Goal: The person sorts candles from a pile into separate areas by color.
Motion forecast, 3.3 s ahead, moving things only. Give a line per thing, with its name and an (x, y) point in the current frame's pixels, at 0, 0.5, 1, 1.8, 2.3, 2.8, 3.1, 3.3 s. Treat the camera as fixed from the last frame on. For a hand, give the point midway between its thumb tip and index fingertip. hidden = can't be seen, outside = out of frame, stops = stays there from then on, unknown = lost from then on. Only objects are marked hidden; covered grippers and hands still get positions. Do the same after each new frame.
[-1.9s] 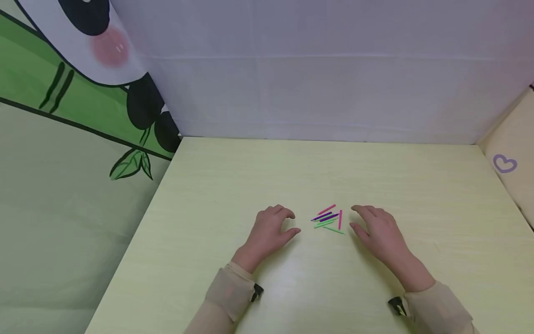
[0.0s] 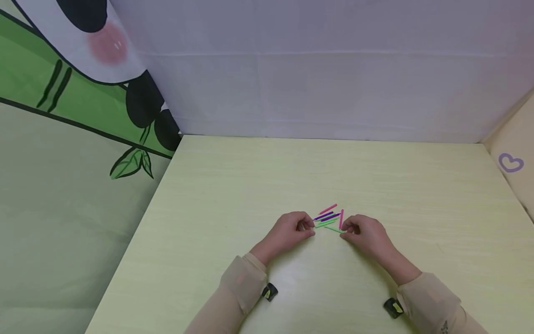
green candle: (334, 229) (334, 231) (335, 227) (336, 214) (332, 204) (330, 199) stops
right hand: (334, 232) (334, 232) (335, 229) (338, 214) (333, 206) (331, 201) stops

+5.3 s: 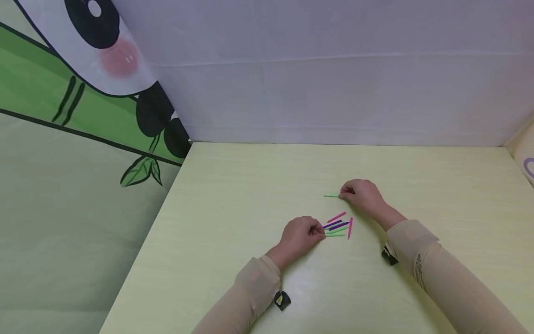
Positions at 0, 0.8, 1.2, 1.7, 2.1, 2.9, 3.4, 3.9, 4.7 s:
green candle: (335, 236) (329, 244) (331, 238) (333, 224) (331, 215) (326, 215) (327, 212) (329, 207) (331, 205)
left hand: (316, 235) (311, 240) (312, 235) (313, 223) (312, 216) (307, 214) (308, 211) (311, 207) (312, 204)
right hand: (333, 196) (330, 203) (334, 202) (338, 201) (339, 203) (339, 217) stops

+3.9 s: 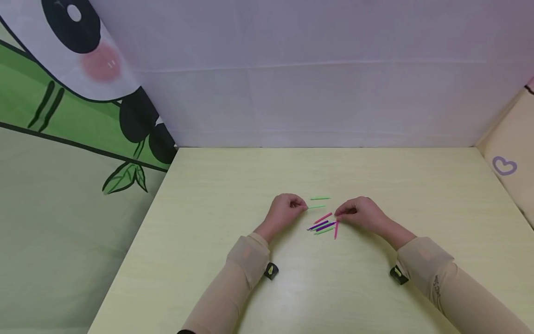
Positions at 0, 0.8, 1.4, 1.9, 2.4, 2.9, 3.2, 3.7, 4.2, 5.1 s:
right hand: (329, 217) (328, 217) (328, 220) (328, 220) (327, 220) (327, 222) (327, 223) (325, 227) stops

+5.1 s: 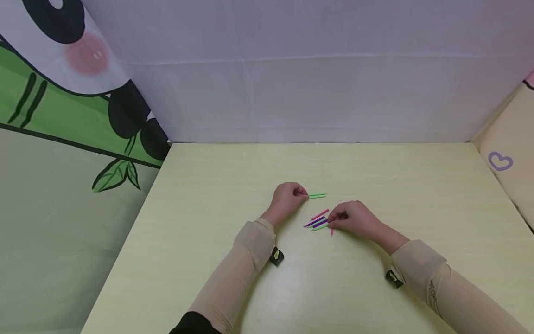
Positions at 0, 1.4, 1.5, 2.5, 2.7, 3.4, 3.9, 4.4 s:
green candle: (320, 228) (319, 228) (319, 228) (319, 221) (320, 220) (326, 205) (322, 208) (321, 206)
left hand: (299, 196) (298, 199) (298, 200) (295, 204) (296, 205) (302, 200) (299, 209) (300, 211)
right hand: (320, 224) (318, 224) (319, 224) (320, 222) (321, 220) (326, 204) (323, 208) (322, 206)

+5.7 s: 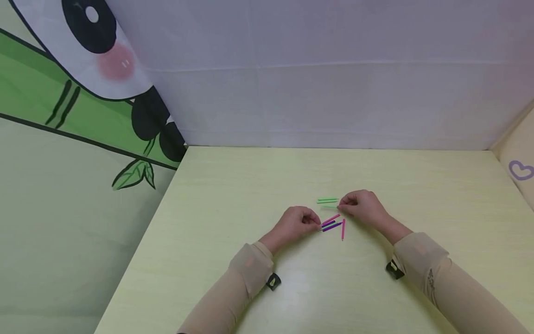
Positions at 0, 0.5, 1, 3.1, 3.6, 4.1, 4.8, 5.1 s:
green candle: (330, 208) (325, 219) stops
green candle: (330, 225) (330, 225) (330, 225) (330, 225) (330, 225) (330, 225) (324, 235) (323, 237)
left hand: (312, 226) (302, 242) stops

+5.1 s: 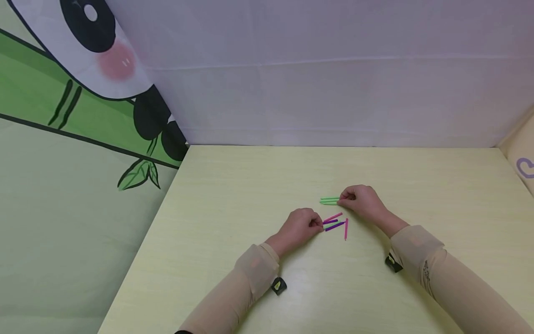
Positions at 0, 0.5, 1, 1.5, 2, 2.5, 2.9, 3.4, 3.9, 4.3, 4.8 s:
green candle: (332, 225) (331, 225) (329, 229) (329, 229) (331, 227) (336, 216) (335, 212) (336, 202) (339, 192) (339, 184) (339, 179)
left hand: (315, 228) (314, 228) (311, 230) (310, 228) (311, 225) (317, 215) (317, 211) (317, 203) (321, 193) (322, 186) (322, 181)
right hand: (331, 202) (331, 203) (331, 207) (333, 208) (337, 208) (342, 200) (344, 203) (347, 204) (349, 198) (350, 194) (351, 189)

